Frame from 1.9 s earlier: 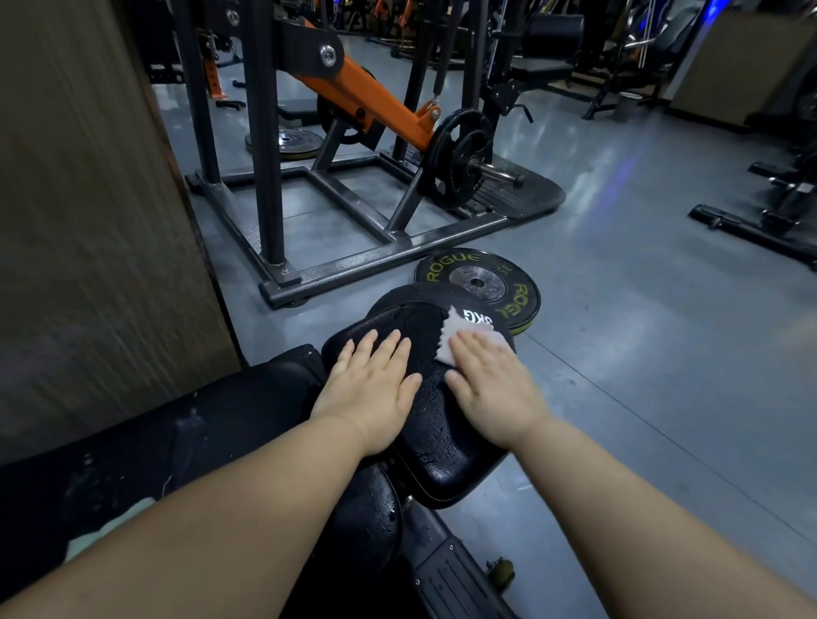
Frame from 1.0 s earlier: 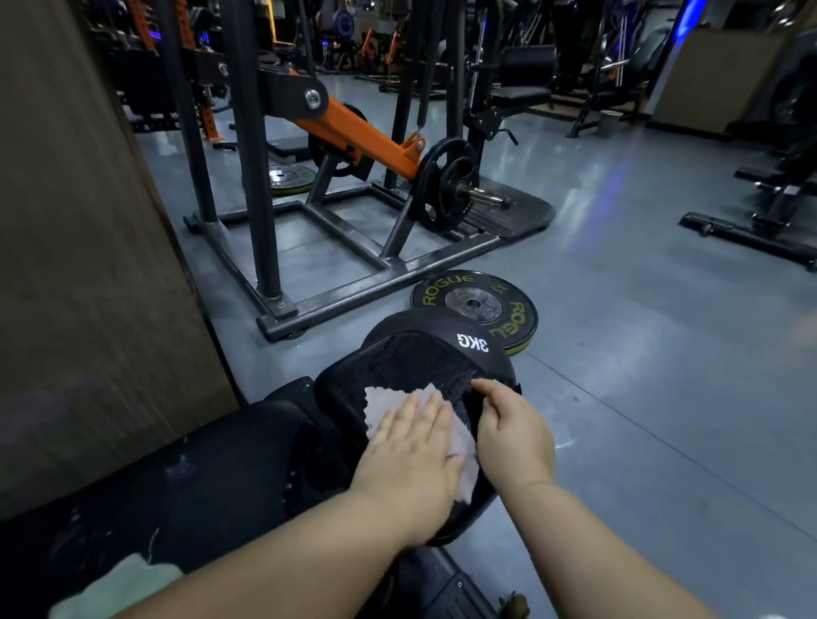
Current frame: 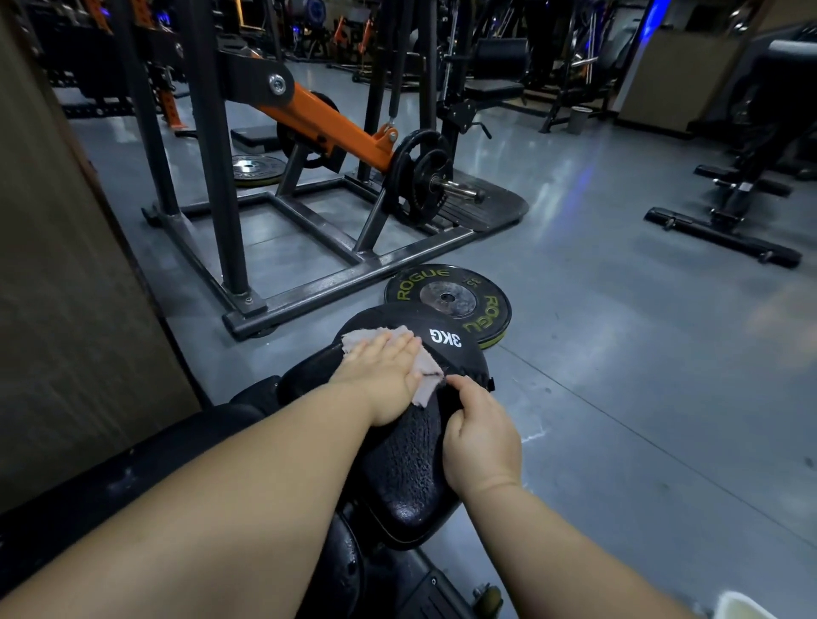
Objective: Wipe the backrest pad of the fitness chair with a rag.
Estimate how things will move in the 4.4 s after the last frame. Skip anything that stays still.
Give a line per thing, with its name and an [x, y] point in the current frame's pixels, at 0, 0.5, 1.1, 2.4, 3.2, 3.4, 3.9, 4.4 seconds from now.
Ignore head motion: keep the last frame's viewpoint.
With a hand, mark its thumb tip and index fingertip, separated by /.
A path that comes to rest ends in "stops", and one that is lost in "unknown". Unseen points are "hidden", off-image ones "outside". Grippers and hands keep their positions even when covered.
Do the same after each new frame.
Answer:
pale pink rag with zigzag edges: [396, 357] [364, 398] [356, 355] [323, 367] [445, 368] [427, 362] [411, 343] [480, 386]
left hand: [417, 365]/[416, 332] [397, 402]/[390, 359] [355, 350]/[344, 329] [325, 358]/[314, 359] [457, 361]/[453, 365] [396, 323]/[407, 298] [385, 360]/[373, 327] [402, 365]/[374, 327]
right hand: [466, 412]/[446, 374] [467, 411]/[450, 375] [468, 414]/[448, 377] [464, 411]/[444, 379] [465, 413]/[458, 385] [451, 395]/[445, 363] [409, 334]/[403, 347] [487, 389]/[474, 386]

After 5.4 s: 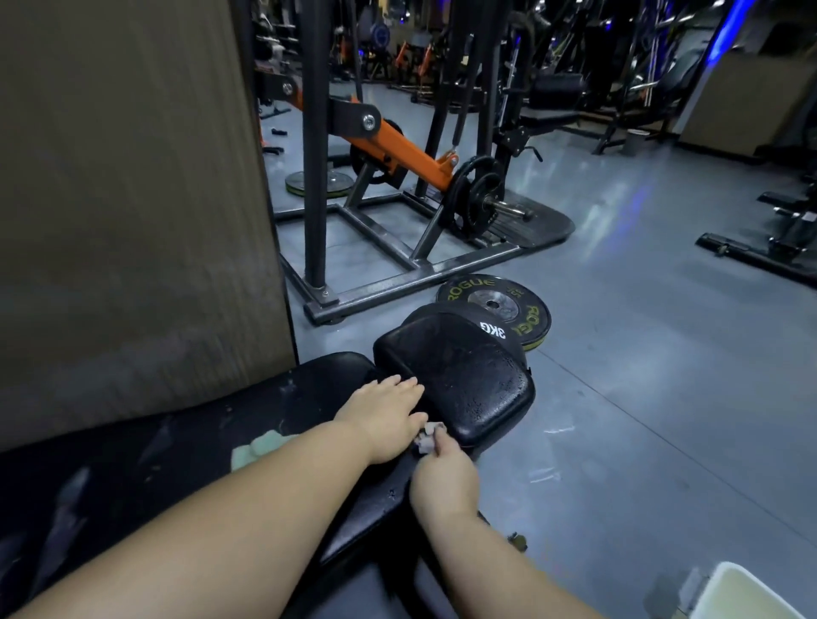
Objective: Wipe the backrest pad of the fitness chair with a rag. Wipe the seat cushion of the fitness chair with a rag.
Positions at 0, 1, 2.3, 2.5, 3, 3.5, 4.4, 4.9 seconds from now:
pale pink rag with zigzag edges: [429, 438] [218, 400] [373, 424] [359, 436] [368, 475] [357, 436] [363, 438] [332, 370]
light green cloth: [260, 451] [257, 505] [484, 364] stops
left hand: [424, 407]/[422, 377] [205, 382]/[210, 376] [363, 415]/[369, 389] [338, 435]/[346, 418] [317, 511]/[318, 483] [303, 532]/[316, 472] [317, 510]/[313, 469] [332, 482]/[318, 423]
right hand: [435, 461]/[434, 427] [224, 536]/[262, 480] [379, 422]/[379, 403] [381, 440]/[380, 427] [379, 491]/[361, 487] [372, 448]/[340, 423] [369, 453]/[347, 428] [342, 375]/[324, 358]

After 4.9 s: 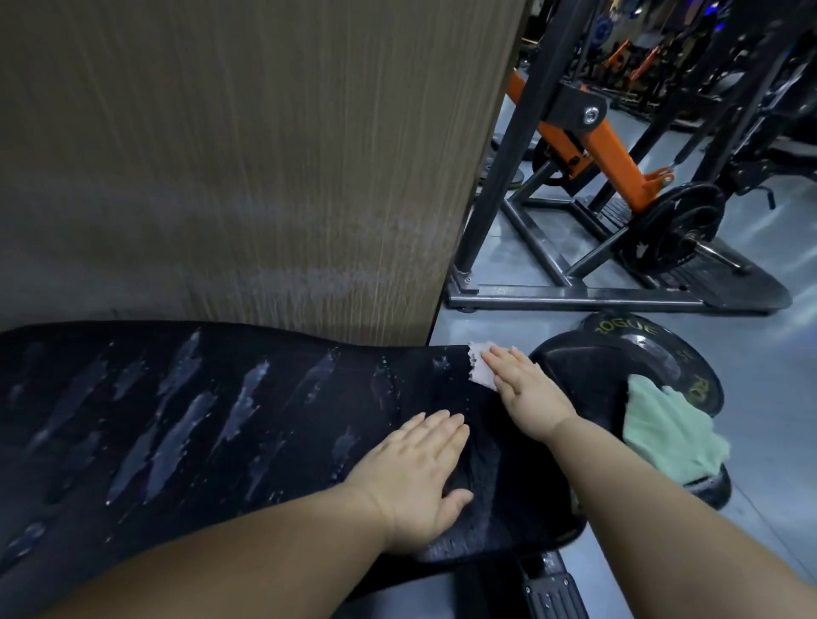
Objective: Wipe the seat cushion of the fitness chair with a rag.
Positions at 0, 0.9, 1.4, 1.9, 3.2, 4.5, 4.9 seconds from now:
pale pink rag with zigzag edges: [488, 365] [524, 446] [485, 357] [534, 456] [522, 466] [495, 466] [463, 361]
right hand: [498, 374]/[483, 349] [527, 472]/[508, 427] [496, 364]/[485, 336] [543, 497]/[527, 447] [518, 497]/[511, 453] [498, 498]/[485, 437] [462, 369]/[458, 340]

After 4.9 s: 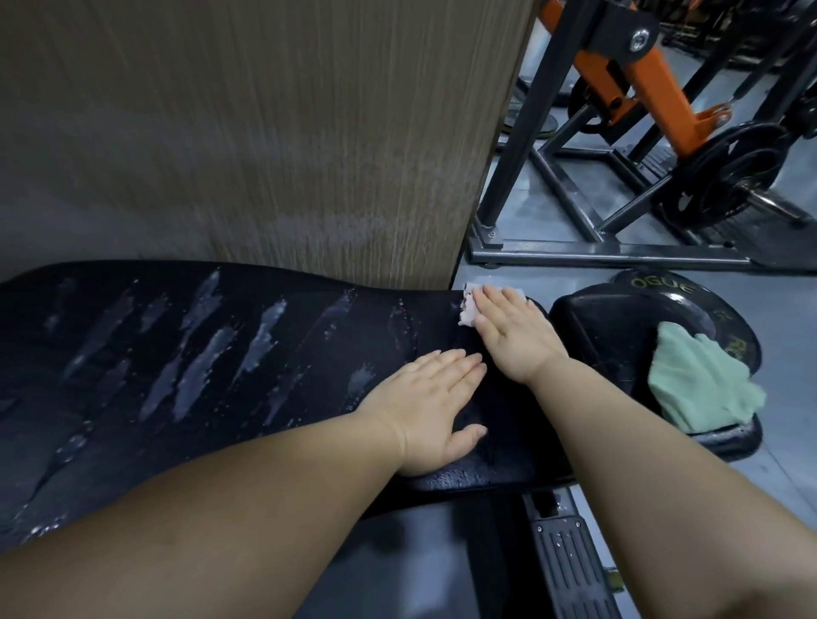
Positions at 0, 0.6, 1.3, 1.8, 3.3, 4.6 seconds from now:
pale pink rag with zigzag edges: [483, 305] [498, 434] [457, 351] [437, 301] [447, 330] [392, 301]
left hand: [485, 418]/[485, 353] [445, 466]/[465, 401] [431, 498]/[458, 414] [426, 494]/[452, 415] [427, 488]/[451, 416] [338, 548]/[393, 481]
right hand: [481, 313]/[478, 285] [506, 489]/[489, 416] [448, 369]/[446, 329] [430, 306]/[432, 282] [445, 352]/[438, 317] [380, 313]/[386, 283]

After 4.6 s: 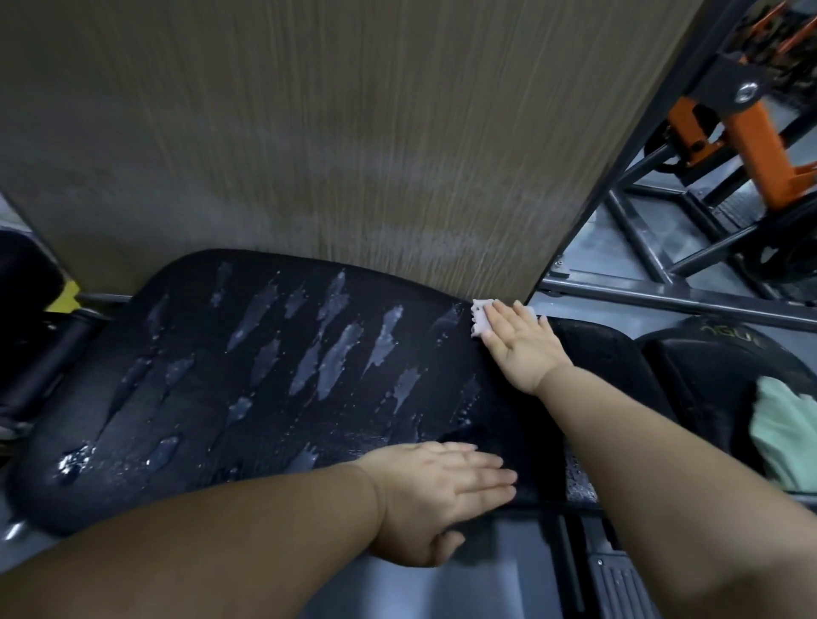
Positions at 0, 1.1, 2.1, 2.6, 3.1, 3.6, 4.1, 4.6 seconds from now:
pale pink rag with zigzag edges: [495, 319] [503, 345] [482, 471] [456, 393] [454, 309] [450, 381] [451, 439] [466, 340]
left hand: [450, 535]/[500, 485] [455, 522]/[502, 477] [411, 519]/[444, 437] [401, 497]/[428, 439] [400, 495]/[427, 449] [394, 494]/[421, 448] [401, 489]/[430, 427] [392, 495]/[414, 452]
right hand: [486, 329]/[489, 302] [493, 359]/[492, 327] [460, 540]/[480, 442] [433, 417]/[444, 368] [449, 326]/[448, 292] [441, 421]/[441, 365] [439, 485]/[448, 412] [454, 359]/[460, 322]

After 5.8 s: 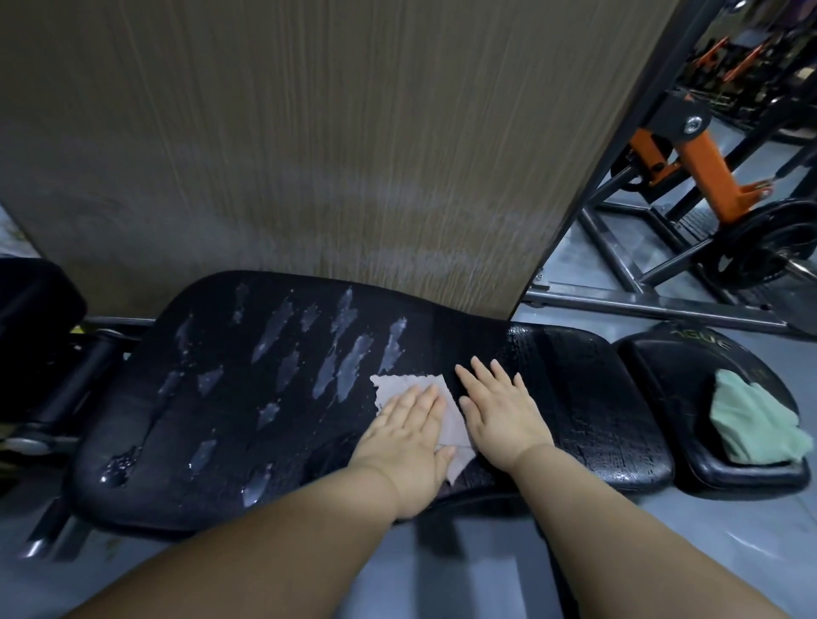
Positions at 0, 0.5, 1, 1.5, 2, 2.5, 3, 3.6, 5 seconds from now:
pale pink rag with zigzag edges: [423, 415] [424, 344] [425, 310] [398, 396] [408, 357] [415, 311] [404, 404] [395, 426] [339, 484]
left hand: [449, 435]/[439, 385] [440, 357]/[435, 322] [438, 315]/[432, 290] [413, 416]/[419, 369] [424, 373]/[423, 334] [429, 320]/[421, 291] [423, 427]/[424, 377] [417, 451]/[414, 396] [352, 524]/[364, 452]
right hand: [464, 392]/[459, 360] [459, 382]/[463, 352] [460, 381]/[457, 350] [461, 380]/[462, 350] [459, 381]/[460, 350] [461, 382]/[457, 352] [465, 382]/[462, 352] [465, 384]/[462, 353] [415, 418]/[425, 383]

